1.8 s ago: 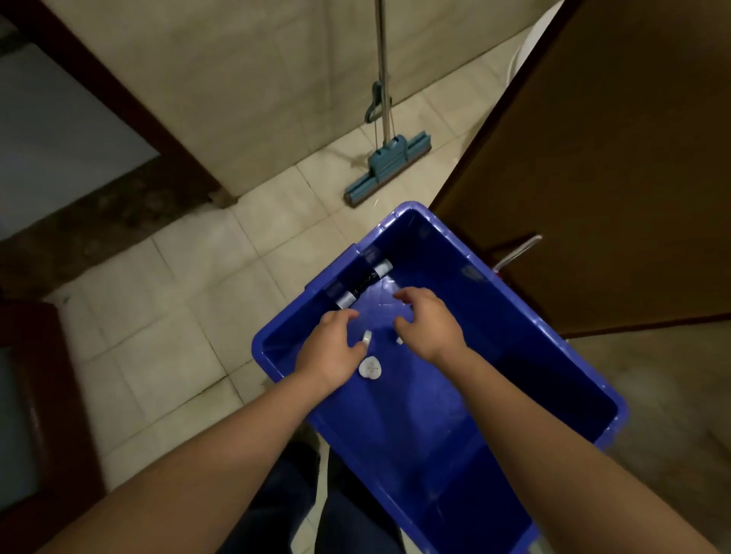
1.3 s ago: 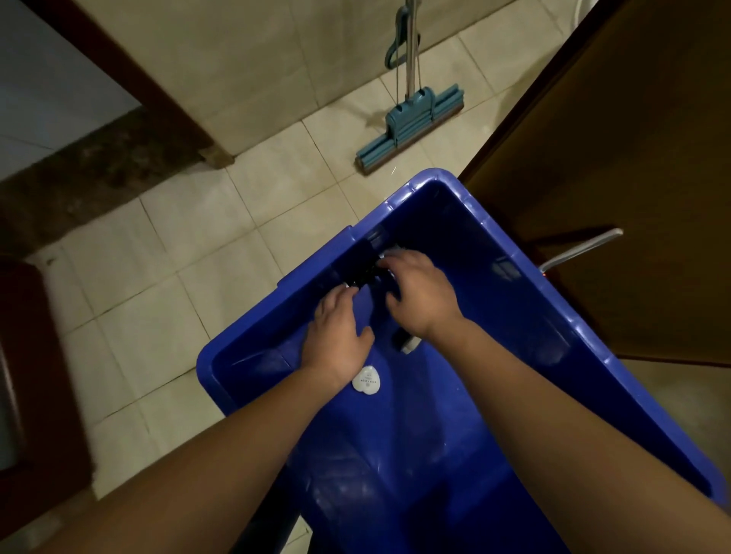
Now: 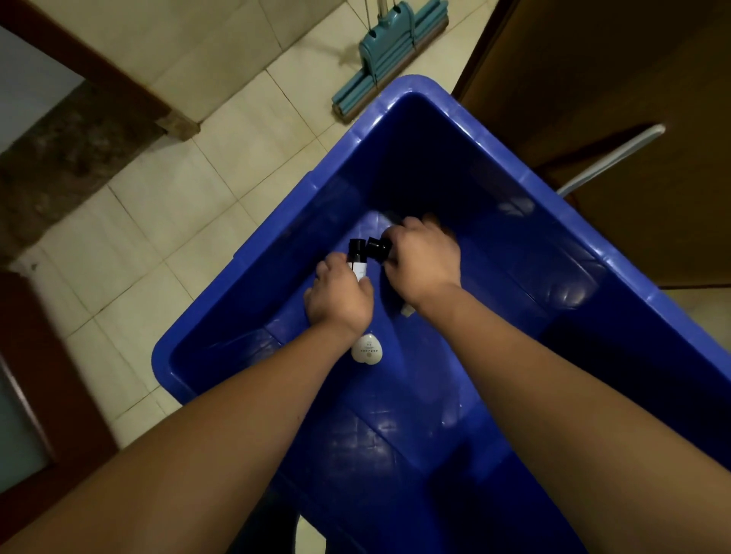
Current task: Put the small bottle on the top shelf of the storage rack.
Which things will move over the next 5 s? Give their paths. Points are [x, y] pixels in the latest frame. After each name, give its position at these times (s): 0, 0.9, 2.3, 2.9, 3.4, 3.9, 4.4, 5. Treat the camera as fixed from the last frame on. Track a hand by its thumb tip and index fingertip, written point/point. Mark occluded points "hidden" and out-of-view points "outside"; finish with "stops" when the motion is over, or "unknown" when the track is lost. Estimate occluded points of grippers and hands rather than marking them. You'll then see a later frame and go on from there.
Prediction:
small dark bottle with white label: [358, 266] [358, 333] hidden hidden hidden hidden hidden hidden
small dark bottle with white label: [394, 251] [390, 356] hidden hidden hidden hidden hidden hidden
left hand: [361, 273]/[344, 262] [350, 363]/[371, 346] unknown
right hand: [396, 250]/[391, 243] [374, 369]/[377, 356] unknown

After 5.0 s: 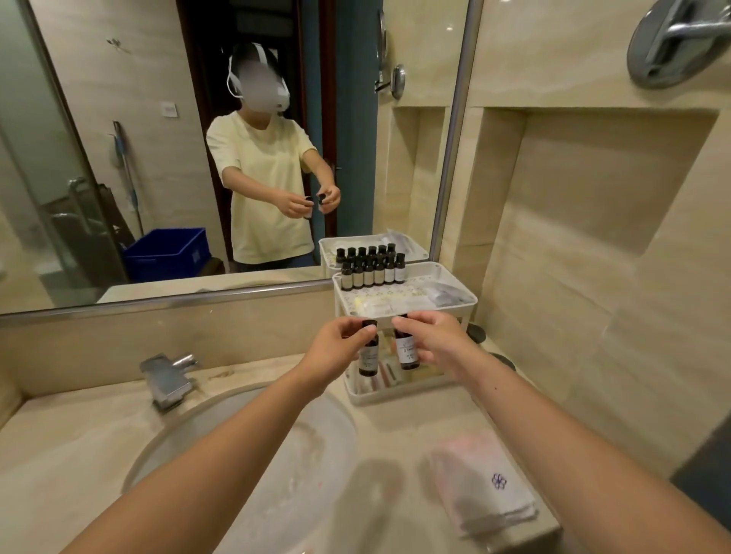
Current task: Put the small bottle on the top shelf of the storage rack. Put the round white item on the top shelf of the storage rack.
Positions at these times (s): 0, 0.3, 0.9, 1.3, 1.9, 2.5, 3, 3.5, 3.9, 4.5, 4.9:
small dark bottle with white label: [369, 350] [402, 286] [415, 253] [411, 260] [409, 266] [412, 266] [412, 266] [412, 266] hidden hidden hidden
small dark bottle with white label: [405, 344] [427, 281] [432, 253] [422, 260] [419, 267] [422, 264] [422, 264] [422, 264] hidden hidden hidden
left hand: [374, 325]/[379, 323] [409, 268]/[407, 265] [419, 240]/[413, 238] [414, 250]/[413, 246] [411, 252]/[407, 245] [403, 258]/[391, 239] [360, 287]/[340, 269] [255, 385]/[226, 369] outside unknown
right hand: [388, 319]/[393, 317] [418, 264]/[420, 262] [426, 244]/[429, 239] [417, 255]/[419, 249] [416, 259]/[416, 251] [412, 262]/[410, 241] [371, 295]/[365, 269] [281, 385]/[269, 351] outside unknown

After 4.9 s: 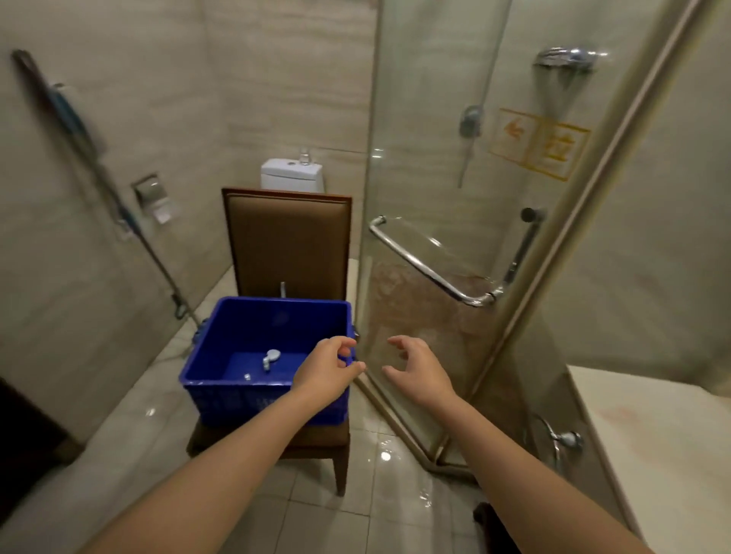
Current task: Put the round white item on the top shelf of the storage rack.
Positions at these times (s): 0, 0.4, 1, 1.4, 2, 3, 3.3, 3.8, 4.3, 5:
white heart-shaped soap: [247, 377] [247, 377] [247, 377] [247, 377] [247, 377] [245, 388] [248, 386] [259, 349] [269, 308] [323, 279]
white heart-shaped soap: hidden hidden hidden [261, 388] [261, 388] [259, 387] [263, 384] [280, 341] [297, 290] [343, 284]
left hand: [363, 359]/[355, 336] [322, 332]/[310, 315] [275, 336]/[266, 324] [251, 336]/[249, 328] [247, 369]/[247, 362] [243, 383]/[244, 380] [247, 380]/[248, 378] [260, 343]/[257, 342] [267, 302]/[269, 303] [324, 273]/[327, 278]
right hand: [380, 364]/[386, 336] [337, 333]/[335, 308] [302, 330]/[299, 314] [278, 332]/[282, 321] [264, 363]/[272, 356] [258, 386]/[263, 384] [262, 384]/[265, 385] [277, 341]/[279, 341] [292, 293]/[294, 293] [336, 285]/[343, 288]

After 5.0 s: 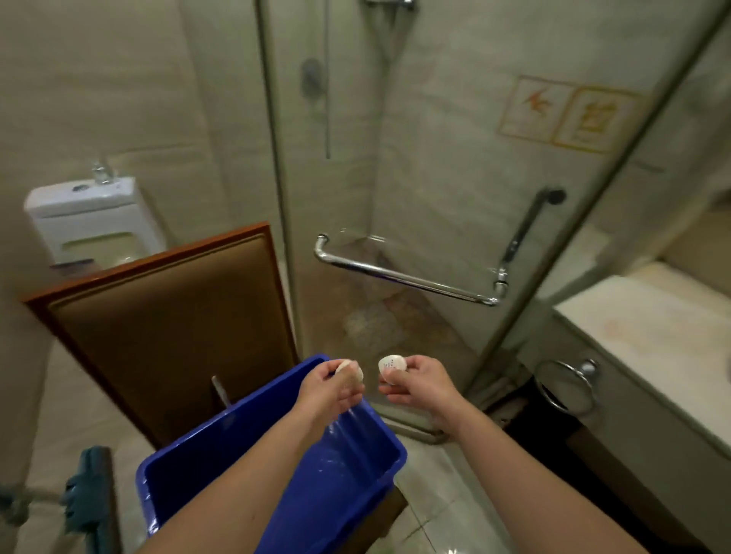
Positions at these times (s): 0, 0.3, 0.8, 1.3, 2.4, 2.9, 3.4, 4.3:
white heart-shaped soap: [351, 371] [444, 414] [604, 455] outside outside outside outside outside
white heart-shaped soap: [392, 367] [488, 420] [679, 485] outside outside outside outside outside
left hand: [356, 365]/[355, 366] [448, 400]/[453, 406] [605, 466]/[596, 444] outside outside outside outside outside
right hand: [385, 373]/[388, 369] [478, 426]/[485, 422] [672, 489]/[663, 480] outside outside outside outside outside

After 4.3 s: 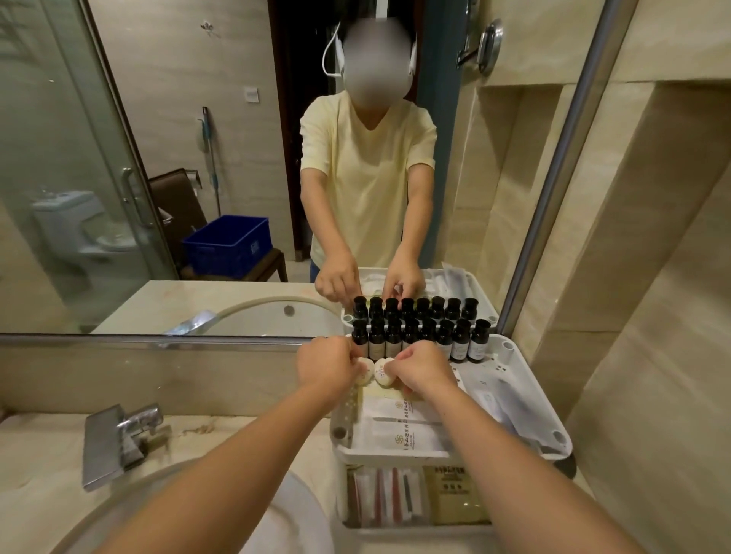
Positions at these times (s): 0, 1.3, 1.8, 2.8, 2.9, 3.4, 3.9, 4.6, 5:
white heart-shaped soap: [363, 371] hidden [331, 409] hidden hidden hidden hidden hidden hidden
left hand: [360, 355]/[362, 350] [258, 406]/[259, 396] outside unknown
right hand: [390, 368]/[387, 370] [290, 404]/[281, 385] outside/[41, 529] unknown

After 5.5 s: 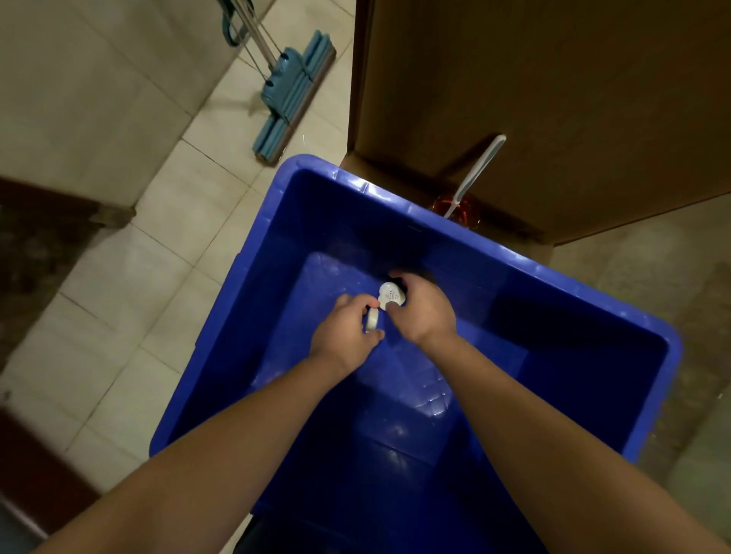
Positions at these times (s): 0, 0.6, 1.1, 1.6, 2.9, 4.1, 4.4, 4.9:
white heart-shaped soap: [372, 319] [364, 330] [427, 370] outside hidden hidden hidden hidden
white heart-shaped soap: [392, 296] [398, 316] [464, 382] outside hidden hidden hidden hidden
left hand: [380, 329]/[376, 303] [363, 332]/[368, 324] [432, 369]/[431, 361] outside unknown
right hand: [393, 299]/[391, 270] [393, 317]/[398, 312] [453, 392]/[470, 379] outside unknown

